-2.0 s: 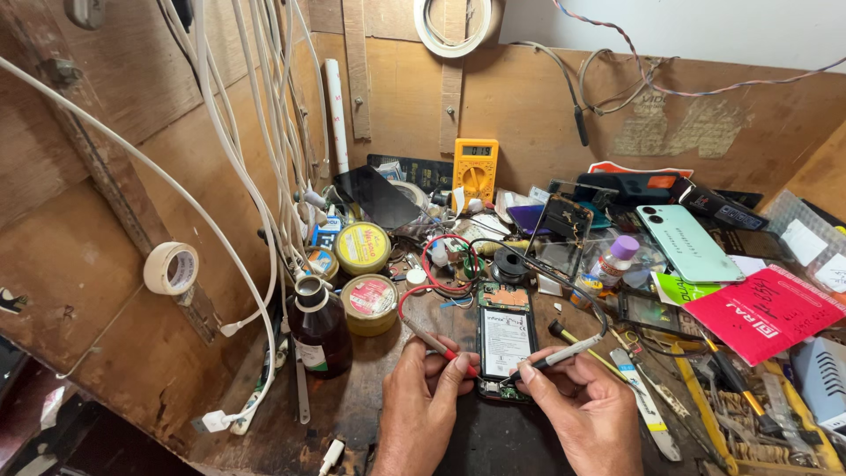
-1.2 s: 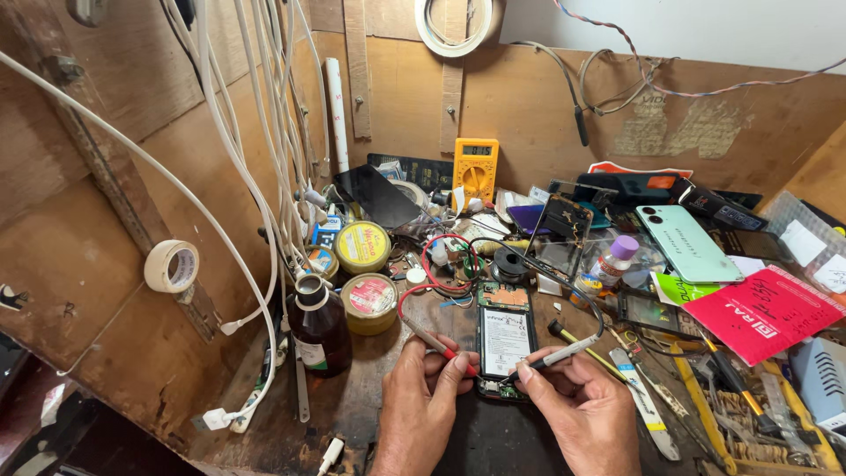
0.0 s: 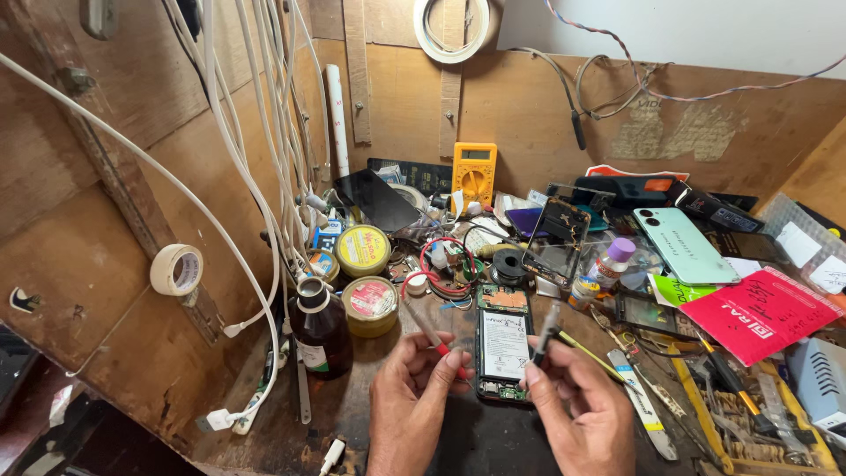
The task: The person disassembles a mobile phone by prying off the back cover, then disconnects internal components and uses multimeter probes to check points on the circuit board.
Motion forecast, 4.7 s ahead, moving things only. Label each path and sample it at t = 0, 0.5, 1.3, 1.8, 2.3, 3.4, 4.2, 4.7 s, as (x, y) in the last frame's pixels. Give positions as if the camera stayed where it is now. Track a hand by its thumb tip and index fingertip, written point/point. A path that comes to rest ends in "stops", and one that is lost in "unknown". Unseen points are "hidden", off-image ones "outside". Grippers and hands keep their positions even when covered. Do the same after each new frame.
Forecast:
red multimeter probe: (436, 342) (462, 325) (429, 266) (428, 267) hidden (411, 293) stops
black multimeter probe: (542, 344) (487, 351) hidden hidden (411, 299) stops
left hand: (455, 355)/(450, 340) (479, 338)/(469, 330) (432, 270)/(381, 234) (438, 282)/(393, 225) (455, 314)/(419, 255) (478, 407)/(468, 348) (520, 254)/(518, 252) (538, 243)/(528, 240)
right hand: (530, 375)/(533, 341) (525, 371)/(524, 342) (548, 358)/(549, 348) (544, 392)/(546, 373) (530, 400)/(524, 382) (543, 393)/(543, 374) (549, 391)/(554, 377) (544, 398)/(553, 389)

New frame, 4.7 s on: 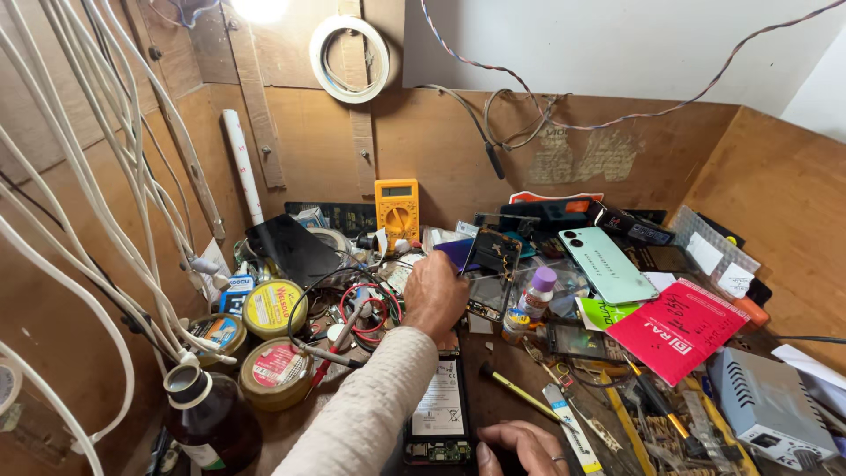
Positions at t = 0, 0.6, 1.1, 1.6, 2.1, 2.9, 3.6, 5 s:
hollow phone frame: (488, 275) (466, 255) (421, 303) (414, 296) (421, 305) (424, 307) (425, 307) (417, 301)
left hand: (462, 279)/(453, 276) (438, 278)/(432, 283) (399, 341)/(404, 340) (389, 341)/(393, 340) (397, 359)/(398, 347) (397, 358)/(402, 348) (399, 360)/(404, 349) (395, 356)/(401, 341)
right hand: (482, 446)/(490, 434) (480, 443)/(490, 436) (505, 398)/(506, 387) (494, 350)/(483, 341) (478, 365)/(475, 353) (481, 363)/(475, 356) (480, 364)/(476, 355) (460, 382)/(467, 352)

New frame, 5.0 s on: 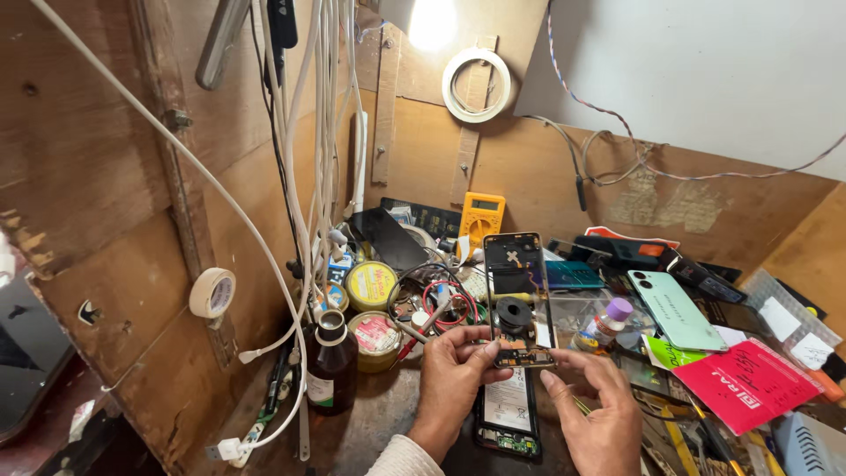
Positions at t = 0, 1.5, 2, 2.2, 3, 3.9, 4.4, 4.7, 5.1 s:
right hand: (549, 378)/(558, 353) (566, 368)/(566, 362) (541, 376)/(554, 365) (537, 375)/(546, 365) (540, 373)/(545, 372) (536, 376)/(549, 378) (531, 370)/(539, 355) (535, 364)/(539, 358) (532, 367)/(540, 364)

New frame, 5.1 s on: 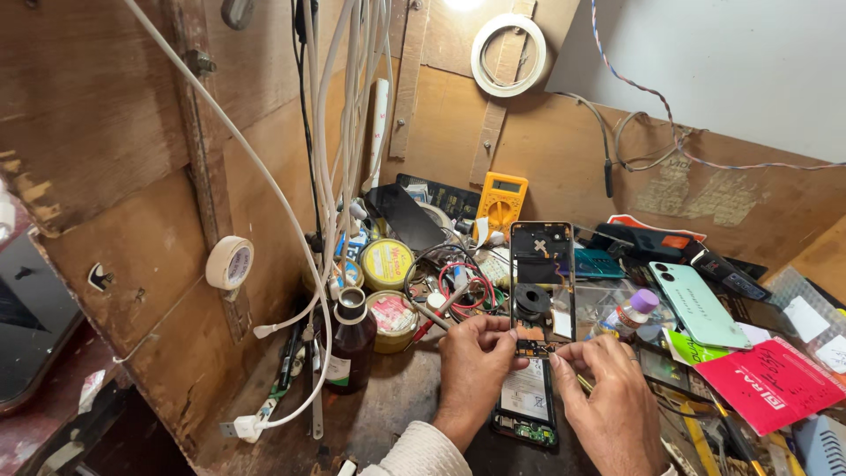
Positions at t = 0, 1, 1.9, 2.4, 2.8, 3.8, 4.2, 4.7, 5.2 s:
hollow phone frame: (542, 290) (541, 289) (537, 284) (541, 286) (544, 286) (545, 290) (539, 287) (508, 289) (538, 305)
left hand: (512, 332)/(512, 328) (514, 332)/(516, 328) (511, 328)/(514, 327) (514, 330)/(517, 325) (517, 331)/(519, 322) (518, 332)/(521, 325) (514, 329)/(517, 320) (487, 333)/(486, 322) (519, 339)/(514, 329)
right hand: (556, 364)/(563, 361) (566, 354)/(573, 354) (595, 350)/(591, 345) (588, 353)/(586, 355) (588, 357)/(587, 359) (588, 359)/(589, 361) (591, 357)/(590, 359) (597, 345)/(596, 347) (706, 383)/(712, 383)

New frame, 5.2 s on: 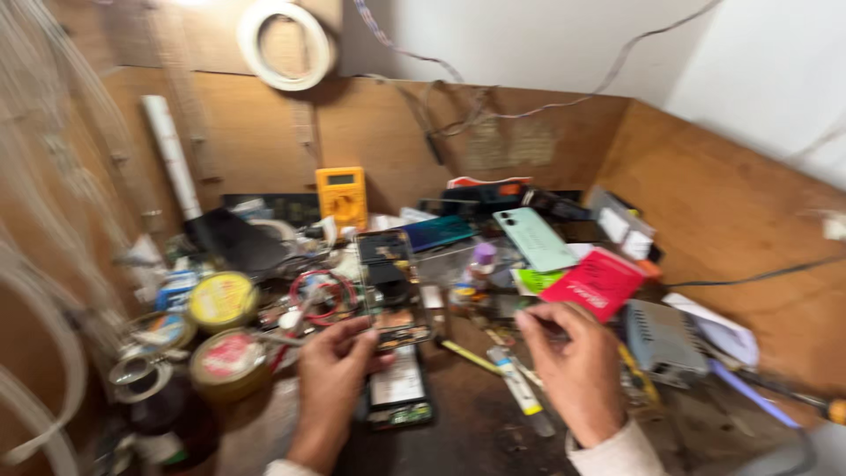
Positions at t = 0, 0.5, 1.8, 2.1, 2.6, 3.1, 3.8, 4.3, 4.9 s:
hollow phone frame: (391, 288) (396, 305) (390, 304) (390, 304) (390, 304) (390, 304) (390, 304) (398, 311) (410, 298)
left hand: (371, 331)/(370, 320) (368, 328)/(366, 326) (734, 373)/(681, 340) (714, 370)/(668, 338) (648, 395)/(644, 374) (589, 414)/(595, 397) (561, 411)/(567, 399) (355, 301)/(357, 295) (377, 306)/(370, 287)
right hand: (522, 316)/(529, 313) (526, 347)/(531, 348) (688, 363)/(687, 354) (764, 375)/(766, 361) (769, 410)/(793, 410) (692, 395)/(713, 382) (673, 360)/(704, 354) (442, 319)/(457, 327) (432, 302)/(438, 317)

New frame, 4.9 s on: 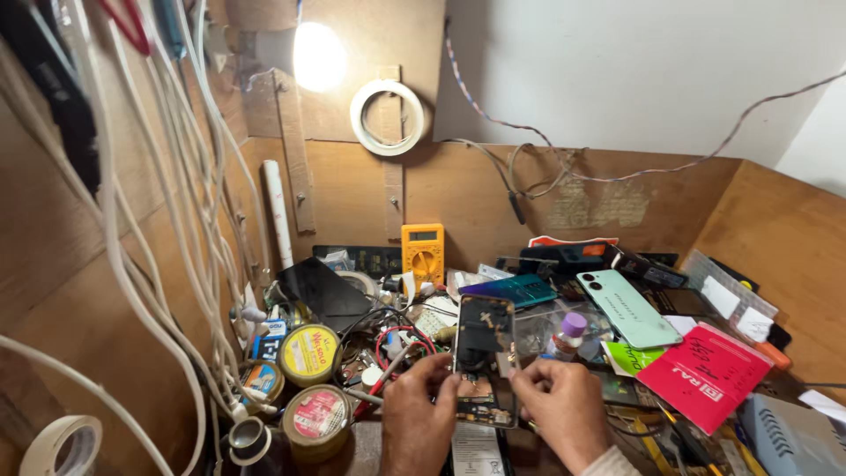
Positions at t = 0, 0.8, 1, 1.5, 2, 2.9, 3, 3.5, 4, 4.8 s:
hollow phone frame: (485, 361) (468, 332) stops
right hand: (512, 371)/(518, 388) (505, 391)/(501, 394) (505, 393)/(501, 399) (507, 395)/(503, 398) (507, 401)/(503, 402) stops

